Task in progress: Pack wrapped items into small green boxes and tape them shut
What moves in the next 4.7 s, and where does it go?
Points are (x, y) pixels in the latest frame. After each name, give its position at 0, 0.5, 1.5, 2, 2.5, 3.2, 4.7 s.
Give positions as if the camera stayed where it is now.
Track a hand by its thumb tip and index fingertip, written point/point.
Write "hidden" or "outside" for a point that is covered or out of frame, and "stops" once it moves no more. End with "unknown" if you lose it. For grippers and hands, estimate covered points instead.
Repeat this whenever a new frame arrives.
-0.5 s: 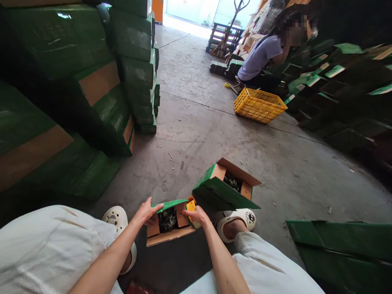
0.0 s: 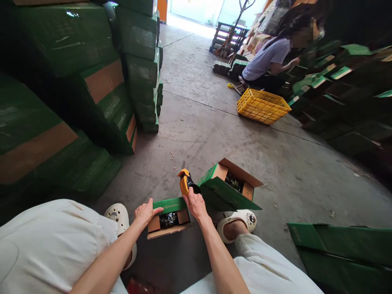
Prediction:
small green cardboard box: (168, 217) (169, 210) (173, 216) (167, 211) (167, 210) (163, 207) (173, 205)
yellow tape dispenser: (187, 184) (176, 184) (177, 186) (166, 186) (171, 188) (164, 191) (168, 163)
left hand: (162, 207)/(153, 201) (162, 210)/(160, 185) (167, 210)/(170, 194) (162, 222)/(171, 197) (161, 214)/(170, 201) (160, 213)/(170, 200) (165, 210)/(171, 195)
right hand: (185, 195)/(186, 192) (179, 205)/(181, 198) (177, 205)/(180, 198) (171, 227)/(176, 202) (172, 212)/(178, 197) (175, 210)/(177, 212) (189, 213)/(188, 197)

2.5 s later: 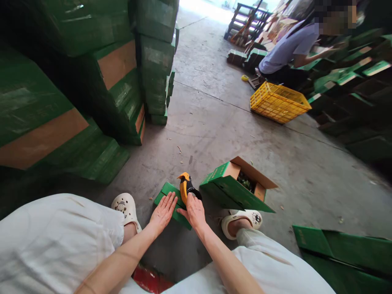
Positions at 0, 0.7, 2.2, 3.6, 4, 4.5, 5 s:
small green cardboard box: (173, 205) (170, 202) (180, 200) stops
yellow tape dispenser: (187, 188) (185, 194) (188, 163) (188, 163) (188, 163) (191, 155) (173, 168)
right hand: (179, 207)/(185, 193) (183, 206)/(185, 208) (196, 210)/(196, 193) (172, 211)/(175, 188) (176, 194)/(178, 186) (190, 171)/(189, 169) (186, 175)/(189, 186)

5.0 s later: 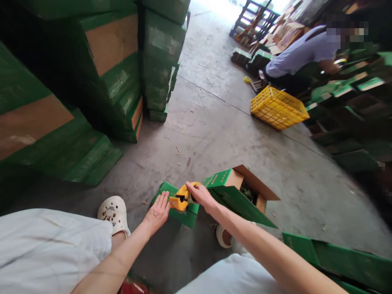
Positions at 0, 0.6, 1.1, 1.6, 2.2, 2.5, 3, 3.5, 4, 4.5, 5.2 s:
small green cardboard box: (178, 206) (177, 205) (177, 207) (175, 206) (176, 207) (178, 205) (174, 205) (180, 220) stops
yellow tape dispenser: (184, 197) (192, 209) (181, 206) (168, 220) (156, 211) (132, 206) (162, 198) (292, 289) hidden hidden hidden
left hand: (166, 209)/(171, 198) (165, 209)/(172, 197) (166, 208)/(172, 198) (166, 206)/(172, 197) (168, 206)/(172, 196) (171, 206)/(172, 196) (169, 213)/(173, 196) (183, 197)/(187, 207) (193, 218)/(197, 229) (188, 225)/(198, 234) (196, 236)/(196, 238)
right hand: (186, 181)/(187, 193) (196, 198)/(189, 195) (188, 203)/(184, 192) (181, 201)/(186, 206) (179, 193)/(180, 198) (174, 181)/(173, 190) (189, 182)/(191, 196) (213, 202)/(211, 217) (229, 233)/(220, 241) (239, 242)/(224, 250) (246, 258)/(225, 264)

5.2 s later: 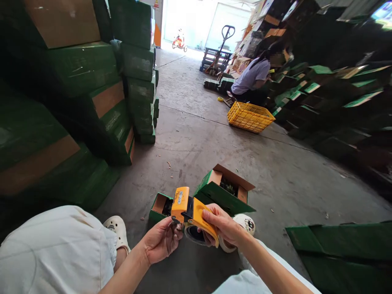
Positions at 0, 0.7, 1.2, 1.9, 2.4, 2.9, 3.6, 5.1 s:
small green cardboard box: (163, 211) (163, 211) (163, 211) (163, 211) (163, 211) (163, 211) (163, 211) (174, 212)
yellow tape dispenser: (194, 217) (195, 221) (196, 222) (200, 229) (196, 231) (197, 228) (202, 225) (190, 191)
left hand: (178, 217)/(179, 220) (177, 221)/(177, 221) (179, 226)/(180, 222) (183, 235)/(182, 234) (182, 240)/(182, 230) (178, 226)/(176, 223) (172, 211)/(165, 203) (166, 191)/(168, 184)
right hand: (203, 211)/(197, 228) (205, 216)/(200, 230) (207, 216)/(200, 232) (210, 220)/(210, 239) (204, 226)/(207, 241) (201, 227)/(207, 240) (205, 228)/(218, 233) (189, 196)/(194, 197)

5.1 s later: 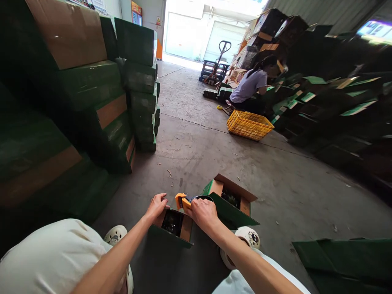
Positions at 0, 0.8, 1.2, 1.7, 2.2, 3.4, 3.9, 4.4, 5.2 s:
yellow tape dispenser: (190, 203) (186, 204) (169, 208) (168, 211) (165, 211) (162, 211) (161, 212) (162, 213) (161, 216)
left hand: (165, 202)/(168, 195) (159, 218)/(163, 215) (159, 218)/(162, 218) (158, 215)/(162, 210) (141, 218)/(149, 201) (150, 204)/(148, 207) (151, 204)/(148, 208) (151, 206)/(148, 210) (150, 208)/(148, 212)
right hand: (189, 208)/(194, 209) (187, 207)/(195, 207) (170, 206)/(172, 216) (169, 210)/(171, 218) (165, 210)/(169, 218) (160, 210)/(167, 218) (160, 210)/(167, 219) (160, 211)/(168, 219) (161, 215)/(167, 224)

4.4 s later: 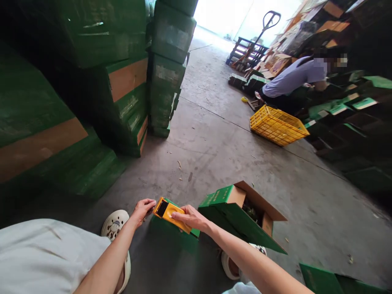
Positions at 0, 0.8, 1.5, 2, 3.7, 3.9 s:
left hand: (159, 201)/(155, 204) (157, 204)/(155, 205) (158, 202)/(154, 205) (159, 199)/(155, 202) (161, 200)/(163, 201) (163, 202)/(165, 204)

